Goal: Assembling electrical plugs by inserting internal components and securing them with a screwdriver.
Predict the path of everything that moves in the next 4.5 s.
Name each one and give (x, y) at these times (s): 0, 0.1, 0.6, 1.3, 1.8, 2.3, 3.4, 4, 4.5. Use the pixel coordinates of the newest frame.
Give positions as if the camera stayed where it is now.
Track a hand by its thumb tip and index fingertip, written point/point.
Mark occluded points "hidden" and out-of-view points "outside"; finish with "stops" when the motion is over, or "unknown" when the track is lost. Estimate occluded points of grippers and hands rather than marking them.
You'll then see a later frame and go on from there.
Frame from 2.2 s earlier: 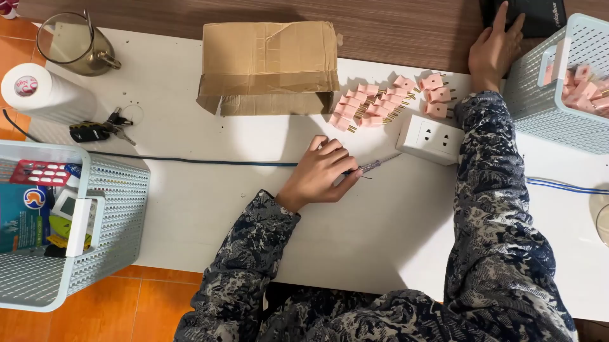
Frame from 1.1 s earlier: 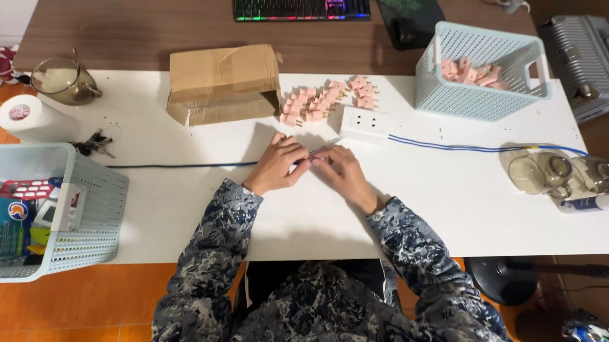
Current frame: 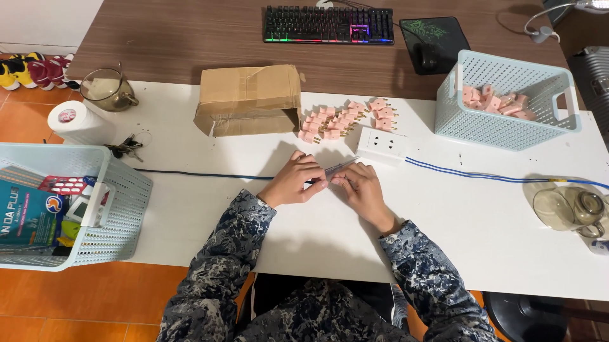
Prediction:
clear-handled tester screwdriver: (333, 169) (333, 168) (334, 167) (338, 168) (337, 167) (337, 167) (412, 127) (438, 115) (423, 127)
left hand: (327, 182)/(319, 185) (328, 181)/(319, 186) (326, 181)/(317, 185) (327, 181)/(317, 186) (326, 179)/(318, 183) (325, 179)/(319, 183) (300, 147)/(304, 127) (300, 148)/(303, 128) (308, 143)/(306, 127)
right hand: (331, 179)/(334, 180) (331, 179)/(333, 180) (332, 183)/(331, 176) (334, 184)/(333, 182) (333, 181)/(333, 177) (335, 178)/(333, 176) (409, 134)/(406, 124) (436, 118)/(444, 109) (425, 123)/(433, 108)

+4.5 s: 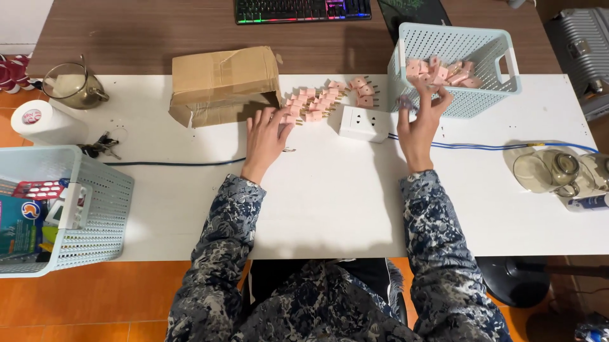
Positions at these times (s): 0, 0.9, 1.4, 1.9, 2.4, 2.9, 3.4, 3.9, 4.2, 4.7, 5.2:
clear-handled tester screwdriver: (404, 101) (290, 155) (324, 141) (337, 163) (337, 168) (368, 132) (361, 127) (346, 137) (342, 142) (334, 143) (332, 146)
pink two-pin plug body: (289, 119) (257, 102) (282, 115) (325, 152) (324, 157) (321, 146) (322, 148) (323, 157) (323, 158) stops
left hand: (292, 127)/(288, 110) (254, 106)/(248, 95) (278, 115)/(276, 100) (320, 153)/(327, 141) (321, 165)/(328, 147) (320, 155)/(324, 138) (318, 147)/(322, 139) (324, 164)/(325, 151) (324, 164)/(325, 152) (326, 170)/(321, 158) (325, 169)/(321, 160)
right hand: (406, 97)/(412, 80) (291, 155)/(290, 149) (317, 149)/(318, 130) (329, 162)/(328, 143) (332, 168)/(331, 151) (358, 137)/(358, 126) (359, 129)/(378, 108) (340, 142)/(354, 125) (337, 146)/(349, 131) (328, 149)/(334, 130) (326, 149)/(327, 137)

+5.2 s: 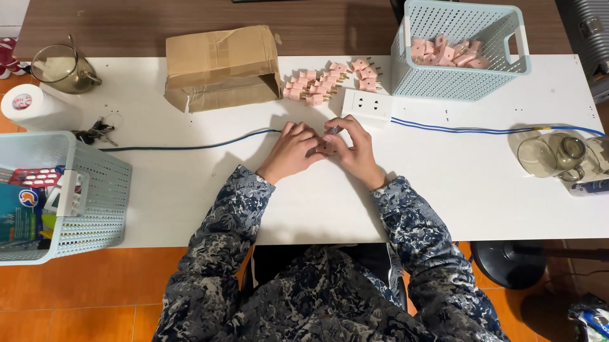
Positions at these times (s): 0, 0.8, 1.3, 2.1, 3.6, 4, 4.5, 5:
clear-handled tester screwdriver: (332, 132) (332, 134) (334, 131) (333, 132) (334, 133) (334, 132) (351, 143) (380, 145)
pink two-pin plug body: (324, 149) (322, 149) (324, 148) (323, 149) (324, 149) (323, 148) (346, 161) (339, 157)
left hand: (325, 156)/(321, 146) (325, 159)/(321, 147) (324, 158)/(323, 144) (324, 158)/(324, 145) (328, 161)/(324, 148) (329, 161)/(325, 148) (345, 171)/(333, 163) (339, 164)/(343, 156)
right hand: (327, 135)/(328, 122) (328, 137)/(327, 122) (332, 134)/(330, 120) (330, 135)/(329, 118) (330, 138)/(331, 121) (329, 138)/(332, 119) (349, 151)/(355, 129) (390, 141)/(411, 126)

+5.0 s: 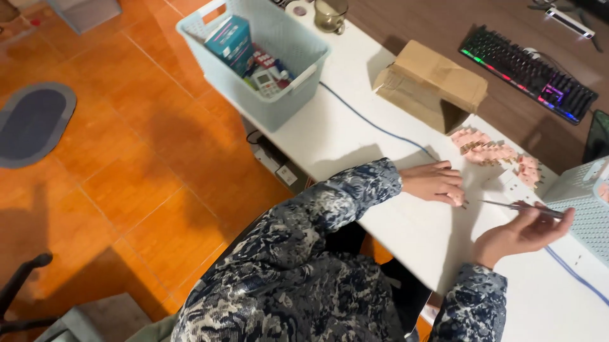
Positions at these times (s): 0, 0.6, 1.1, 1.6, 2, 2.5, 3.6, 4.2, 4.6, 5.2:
clear-handled tester screwdriver: (525, 208) (519, 224) (510, 222) (550, 206) (490, 218) (480, 219) (477, 224) (463, 207) (486, 203) (482, 219)
pink two-pin plug body: (459, 199) (452, 188) (450, 184) (452, 169) (476, 148) (470, 149) (471, 155) (477, 155) (471, 161) (466, 200)
tiny metal nut: hidden hidden hidden hidden (460, 195) (460, 202) (460, 205) (451, 185) (458, 180) hidden
left hand: (455, 205)/(461, 202) (448, 189)/(457, 189) (456, 180)/(446, 181) (457, 162)/(462, 165) (470, 138)/(478, 135) (465, 138)/(468, 138) (465, 146)/(470, 138) (473, 144)/(479, 145) (471, 152)/(476, 150) (475, 184)/(477, 177)
right hand: (540, 210)/(572, 211) (536, 226)/(564, 227) (522, 223)/(551, 220) (542, 202)/(565, 190) (479, 202)/(472, 199) (462, 206)/(462, 204) (462, 211)/(460, 209) (455, 194)/(451, 188) (482, 192)/(476, 186) (461, 208)/(472, 201)

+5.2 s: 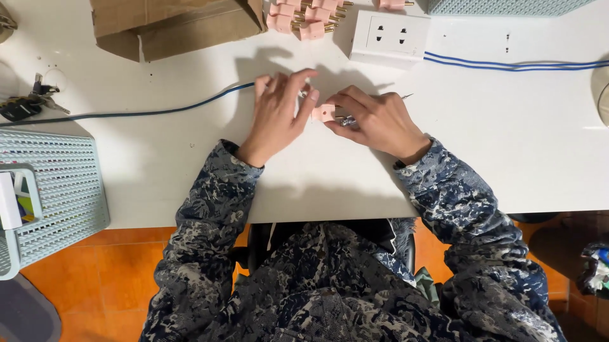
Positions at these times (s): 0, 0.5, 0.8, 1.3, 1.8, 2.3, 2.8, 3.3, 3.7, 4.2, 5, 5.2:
clear-handled tester screwdriver: (356, 117) (354, 110) (351, 111) (380, 92) (370, 79) (345, 94) (343, 93) (343, 92) (340, 96) (336, 103) (337, 103) (342, 95)
left hand: (316, 92)/(315, 76) (317, 123)/(323, 90) (318, 117)/(322, 84) (329, 125)/(323, 90) (332, 115)/(323, 105) (331, 116)/(318, 109) (331, 115)/(317, 110) (333, 117)/(317, 111) (331, 122)/(326, 106) (333, 123)/(318, 113) (333, 124)/(317, 114) (334, 120)/(321, 106)
right hand: (327, 123)/(334, 104) (329, 123)/(334, 99) (328, 121)/(336, 102) (348, 89)/(359, 69) (363, 83)/(367, 55) (340, 95)/(341, 70) (334, 97)/(343, 78) (335, 98)/(344, 77) (334, 103)/(336, 75) (337, 101)/(330, 79) (336, 105)/(329, 77) (339, 98)/(340, 76)

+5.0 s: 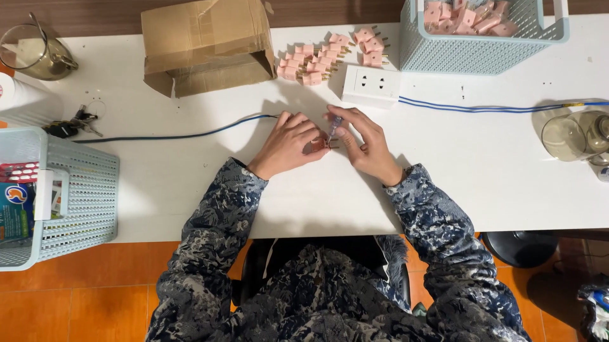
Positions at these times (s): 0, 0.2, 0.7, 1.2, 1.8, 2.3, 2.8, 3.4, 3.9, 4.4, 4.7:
clear-handled tester screwdriver: (334, 127) (338, 122) (356, 99) (344, 111) stops
dark blue cable with stripped ends: (186, 136) (186, 136) (186, 136) (179, 136) (196, 138) (199, 141) (203, 142) (207, 142) stops
left hand: (330, 151)/(316, 143) (331, 148)/(320, 138) (323, 131)/(322, 111) (282, 120)/(272, 119) (303, 130)/(308, 119) (314, 133)/(307, 135) (312, 123)/(306, 130) (315, 125)/(308, 134) (311, 126)/(303, 135) (311, 127)/(303, 136) (323, 153)/(314, 132)
right hand: (332, 131)/(328, 108) (335, 126)/(335, 108) (363, 101)/(363, 93) (341, 120)/(351, 110) (320, 130)/(322, 121) (324, 125)/(324, 125) (321, 130)/(319, 128) (324, 132)/(324, 126) (322, 134)/(324, 129) (324, 138)/(322, 133) (326, 157)/(330, 137)

